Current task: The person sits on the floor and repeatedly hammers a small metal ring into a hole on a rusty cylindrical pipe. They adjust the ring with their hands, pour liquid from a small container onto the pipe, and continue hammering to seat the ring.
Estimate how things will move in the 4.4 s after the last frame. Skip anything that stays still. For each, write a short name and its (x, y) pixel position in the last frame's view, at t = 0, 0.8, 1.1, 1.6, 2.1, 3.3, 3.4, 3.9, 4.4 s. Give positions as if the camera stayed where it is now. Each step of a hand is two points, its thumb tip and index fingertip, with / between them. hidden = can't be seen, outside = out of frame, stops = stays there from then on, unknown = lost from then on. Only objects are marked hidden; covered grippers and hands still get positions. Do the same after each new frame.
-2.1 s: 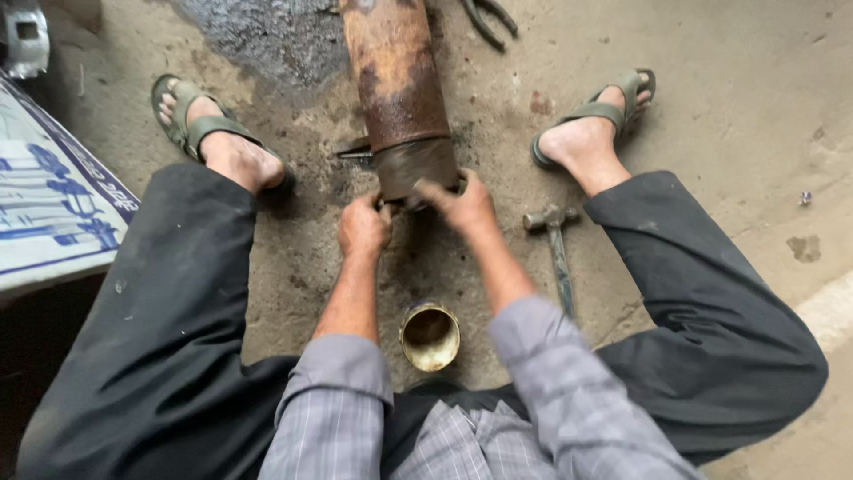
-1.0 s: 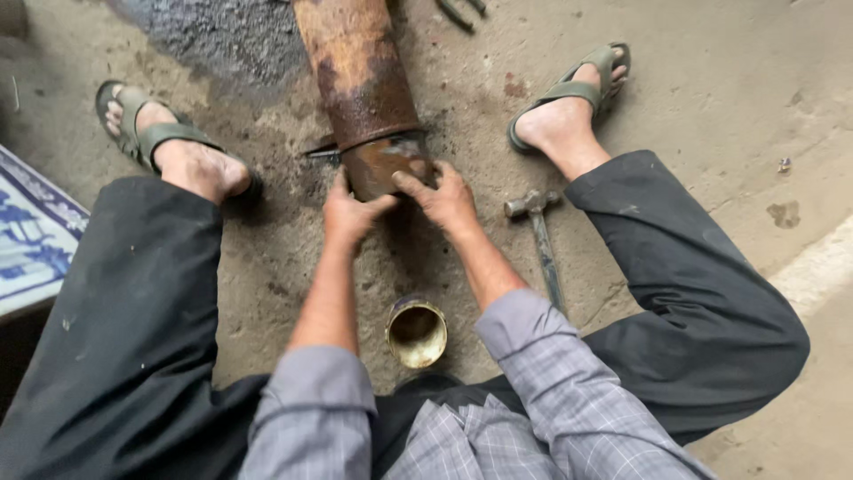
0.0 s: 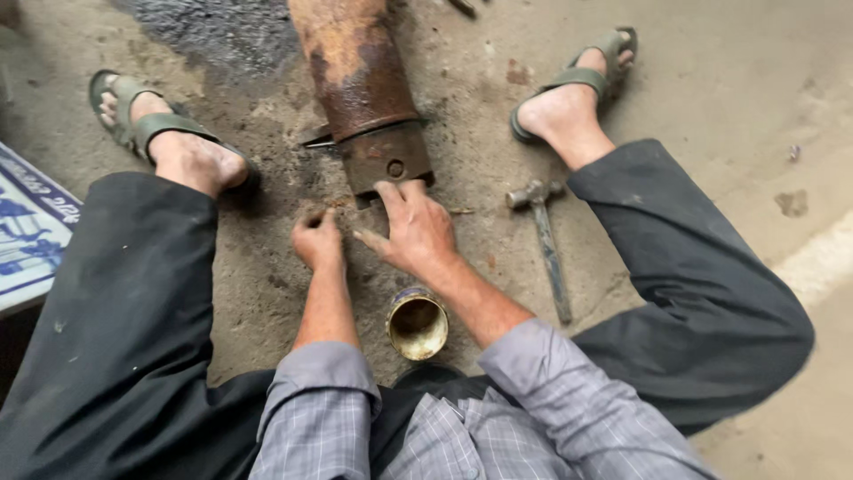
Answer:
rusty notched metal end cap: (386, 160) (392, 145) (392, 148) (389, 140) (387, 143) (386, 152) stops
left hand: (329, 203)/(324, 205) (422, 182)/(367, 161) (375, 183)/(364, 172) (376, 171)/(357, 163) (341, 148)/(320, 147) (371, 192)/(352, 196) (371, 194)/(350, 204) (368, 214)/(353, 220) (415, 165)/(343, 156)
right hand: (365, 222)/(392, 174) (418, 139)/(418, 146) (401, 175)/(435, 153) (424, 115)/(412, 138) (413, 155)/(434, 148) (430, 133)/(427, 144) (428, 134)/(424, 147) (400, 179)/(431, 155) (427, 137)/(411, 149)

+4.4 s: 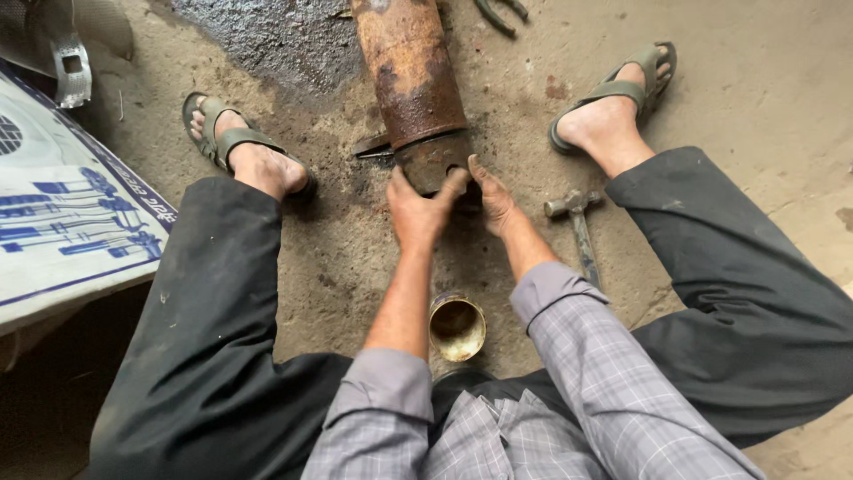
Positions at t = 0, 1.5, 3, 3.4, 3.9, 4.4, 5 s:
left hand: (458, 177)/(392, 169) (425, 203)/(409, 179) (423, 203)/(404, 186) (428, 198)/(405, 181) (476, 191)/(394, 168) (421, 203)/(405, 175) (443, 193)/(413, 171)
right hand: (471, 151)/(454, 163) (455, 163)/(449, 170) (427, 206)/(464, 172) (462, 157)/(468, 166) (461, 158)/(461, 165) (461, 162)/(484, 156) (448, 170)/(475, 165)

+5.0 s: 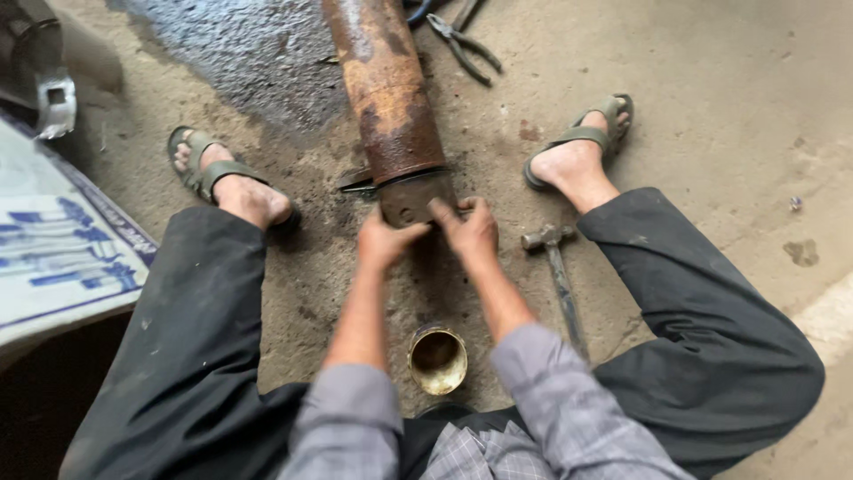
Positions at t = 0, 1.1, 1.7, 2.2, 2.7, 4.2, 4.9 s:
left hand: (424, 228)/(394, 207) (406, 234)/(394, 222) (439, 229)/(382, 200) (401, 231)/(383, 220) (413, 234)/(385, 206) (415, 227)/(399, 212) (411, 224)/(377, 203)
right hand: (428, 206)/(454, 203) (416, 220)/(447, 200) (453, 185)/(451, 199) (455, 198)/(465, 206) (428, 218)/(454, 202) (421, 209)/(460, 190) (444, 194)/(447, 197)

